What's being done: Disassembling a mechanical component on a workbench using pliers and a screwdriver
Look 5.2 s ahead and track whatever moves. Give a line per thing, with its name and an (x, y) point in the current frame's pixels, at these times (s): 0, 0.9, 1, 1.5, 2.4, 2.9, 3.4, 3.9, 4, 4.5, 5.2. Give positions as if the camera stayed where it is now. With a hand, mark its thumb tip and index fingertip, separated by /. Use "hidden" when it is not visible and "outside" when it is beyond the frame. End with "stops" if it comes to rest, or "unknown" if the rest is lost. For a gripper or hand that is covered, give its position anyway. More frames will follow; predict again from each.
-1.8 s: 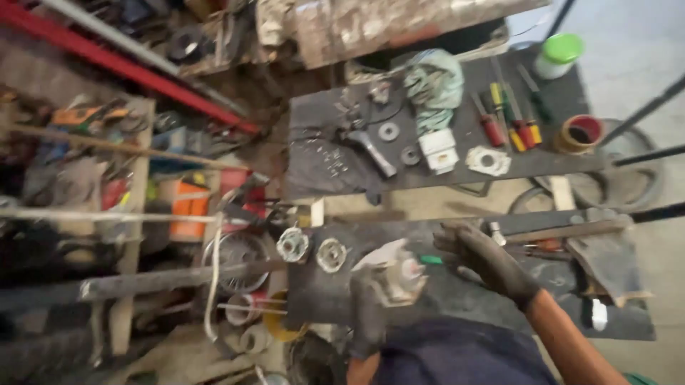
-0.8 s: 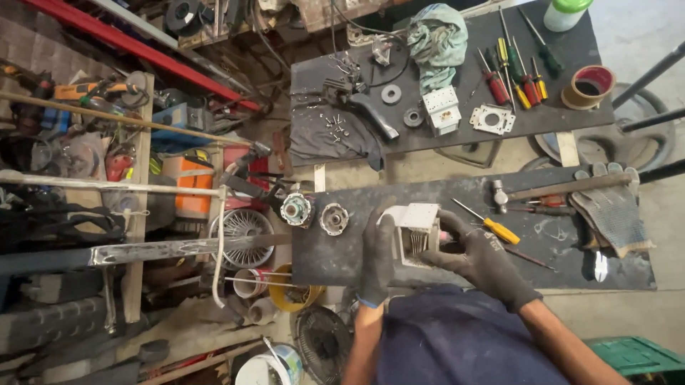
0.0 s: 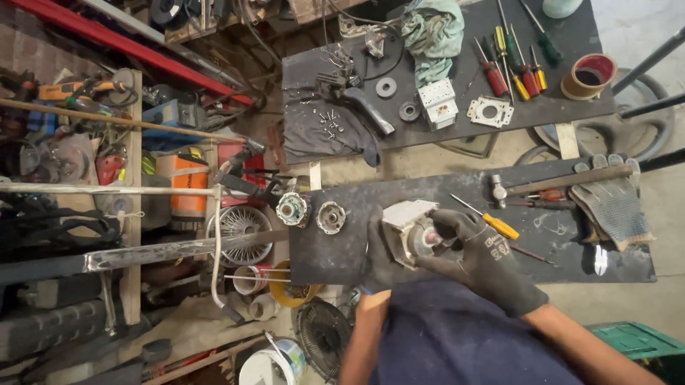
square metal housing: (413, 233) (424, 233) (426, 234) (413, 248) (401, 245) (406, 246) (407, 244) (409, 246) stops
left hand: (386, 216)/(399, 199) (393, 219)/(403, 217) (397, 233)/(399, 214) (400, 235)/(392, 227) (404, 256)/(387, 227) (410, 251)/(398, 241) (413, 253)/(396, 241) (416, 258)/(403, 226) (416, 257)/(401, 223) stops
right hand: (413, 264)/(428, 216) (433, 248)/(438, 225) (432, 247)/(439, 231) (417, 260)/(428, 249) (409, 254)/(406, 236) (405, 244)/(419, 229) (410, 248)/(416, 236) (409, 247)/(416, 240) (408, 244)/(415, 238) (421, 251)/(432, 233) (418, 248)/(432, 252)

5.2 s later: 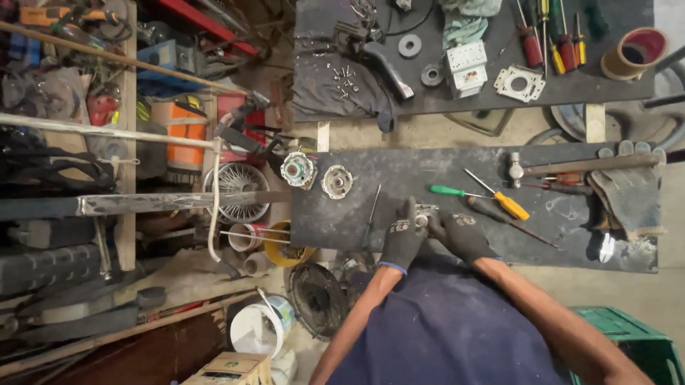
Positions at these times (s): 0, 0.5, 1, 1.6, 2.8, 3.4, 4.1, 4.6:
left hand: (425, 225)/(410, 195) (431, 225)/(412, 197) (428, 227)/(411, 195) (433, 227)/(416, 196) (428, 231)/(409, 201) (416, 232)/(410, 212) (416, 224)/(409, 223) (364, 204)/(360, 196)
right hand: (429, 220)/(442, 226) (436, 215)/(442, 222) (440, 217)/(446, 240) (444, 214)/(450, 238) (455, 230)/(462, 204) (426, 250)/(427, 210) (419, 248)/(442, 224) (425, 244)/(435, 216)

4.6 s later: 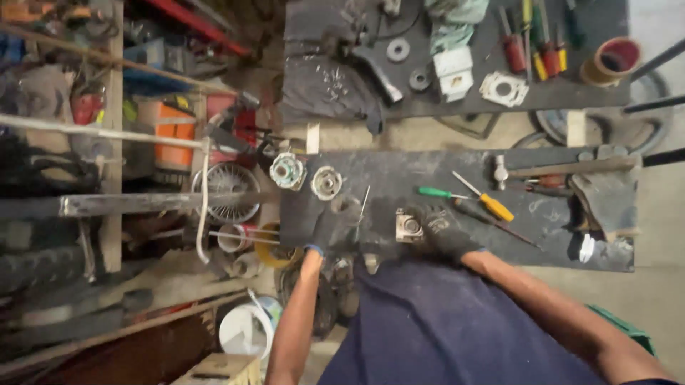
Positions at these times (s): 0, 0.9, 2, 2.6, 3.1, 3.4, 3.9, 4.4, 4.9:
small gray metal piece: (346, 206) (388, 218) (415, 196) (379, 189) (419, 193) (421, 196) (417, 193) (425, 193) (426, 192)
small curved metal piece: hidden hidden (438, 195) (463, 185) (439, 189) (436, 197) (438, 189) stops
left hand: (352, 212)/(349, 204) (380, 210)/(396, 202) (421, 191)/(417, 186) (389, 193)/(385, 184) (411, 184)/(408, 180) (419, 183)/(417, 174) (419, 184)/(418, 180) (412, 184)/(424, 181) (433, 193)/(423, 177)
right hand: (412, 252)/(422, 224) (425, 244)/(436, 236) (435, 205)/(436, 207) (448, 195)/(451, 197) (436, 196)/(436, 201) (433, 198)/(434, 201) (432, 199)/(433, 201) (433, 195)/(433, 193) (423, 197)/(425, 187)

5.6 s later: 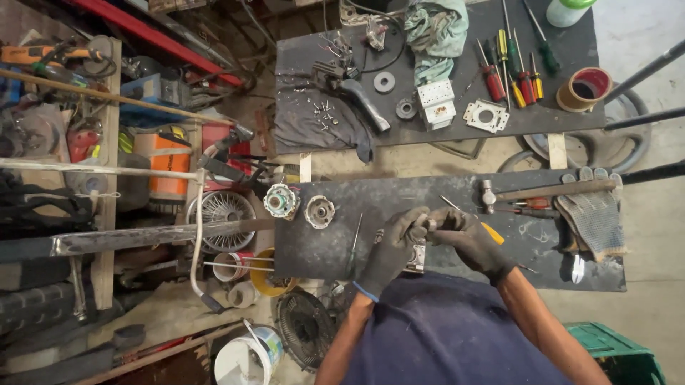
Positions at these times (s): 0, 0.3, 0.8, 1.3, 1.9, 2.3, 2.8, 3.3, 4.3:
small gray metal piece: (418, 228) (406, 219) (413, 227) (395, 229) (414, 235) (414, 244) (351, 226) hidden hidden
small curved metal piece: (431, 224) (426, 218) (426, 215) (435, 235) (427, 232) (430, 238) (422, 198) hidden hidden
left hand: (422, 223)/(425, 209) (424, 227)/(414, 205) (417, 241)/(414, 217) (404, 225)/(405, 220) (415, 228)/(419, 218) (422, 242)/(424, 228) (347, 227)/(352, 210) (351, 226)/(347, 215) (335, 215)/(342, 208)
right hand: (422, 236)/(421, 225) (418, 233)/(416, 225) (426, 228)/(427, 221) (425, 245)/(428, 244) (420, 237)/(428, 234) (413, 247)/(419, 247) (417, 202)/(420, 205) (376, 74)/(382, 70) (382, 76)/(387, 74)

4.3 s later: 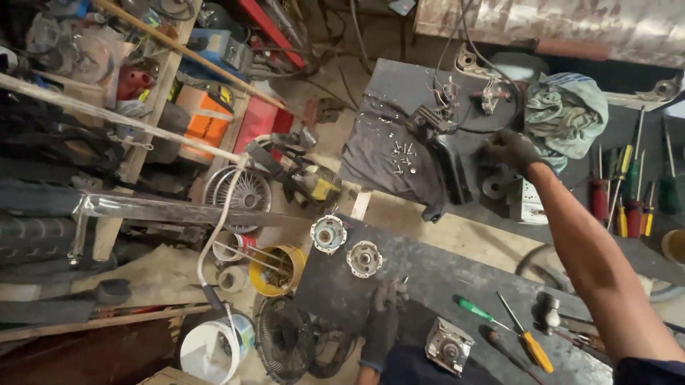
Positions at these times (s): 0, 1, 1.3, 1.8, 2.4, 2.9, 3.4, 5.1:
light gray metal washer disc: (490, 153) (489, 156) (487, 152) (494, 154) (500, 159) (483, 164) (481, 167) hidden
left hand: (392, 287)/(399, 279) (402, 289)/(409, 271) (426, 255)/(431, 247) (471, 205)/(467, 215) (464, 226)/(463, 232) (486, 220)/(471, 222) (486, 198)/(482, 203) (480, 168)/(479, 168)
right hand: (487, 151)/(493, 150) (491, 150)/(496, 158) (489, 151)/(492, 150) (497, 150)/(503, 142) (499, 157)/(510, 150) (479, 161)/(486, 149) (480, 173)/(485, 164) (470, 199)/(478, 193)

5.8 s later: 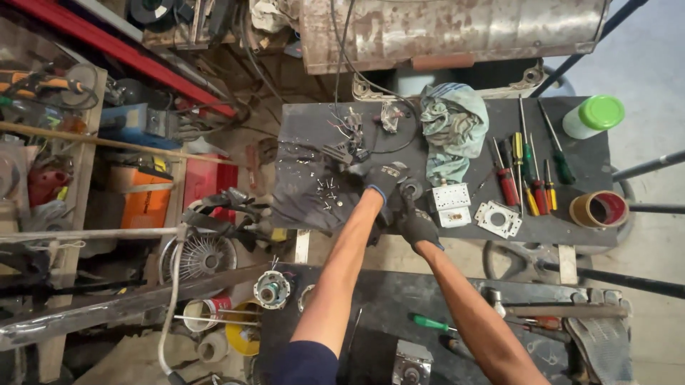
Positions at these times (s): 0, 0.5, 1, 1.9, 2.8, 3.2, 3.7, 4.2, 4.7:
small gray metal piece: hidden hidden hidden hidden (388, 317) (414, 377) (385, 314) (386, 324) (390, 335)
light gray metal washer disc: hidden hidden hidden (396, 180) (399, 197) stops
dark gray metal washer disc: (411, 189) (409, 211) (410, 208) (414, 192) stops
left hand: (396, 175)/(395, 172) (400, 169)/(397, 170) (398, 179)/(393, 162) (391, 159)/(397, 160) (395, 311)/(391, 301) (425, 357)/(434, 355) (400, 320)/(393, 311) (390, 329)/(381, 313) outside/(397, 352)
right hand: (401, 214)/(404, 196) (400, 217)/(406, 220) (404, 225)/(411, 228) (400, 224)/(410, 196) (432, 335)/(430, 325) outside/(409, 364) outside/(480, 354) (442, 379)/(449, 356) (426, 360)/(417, 359)

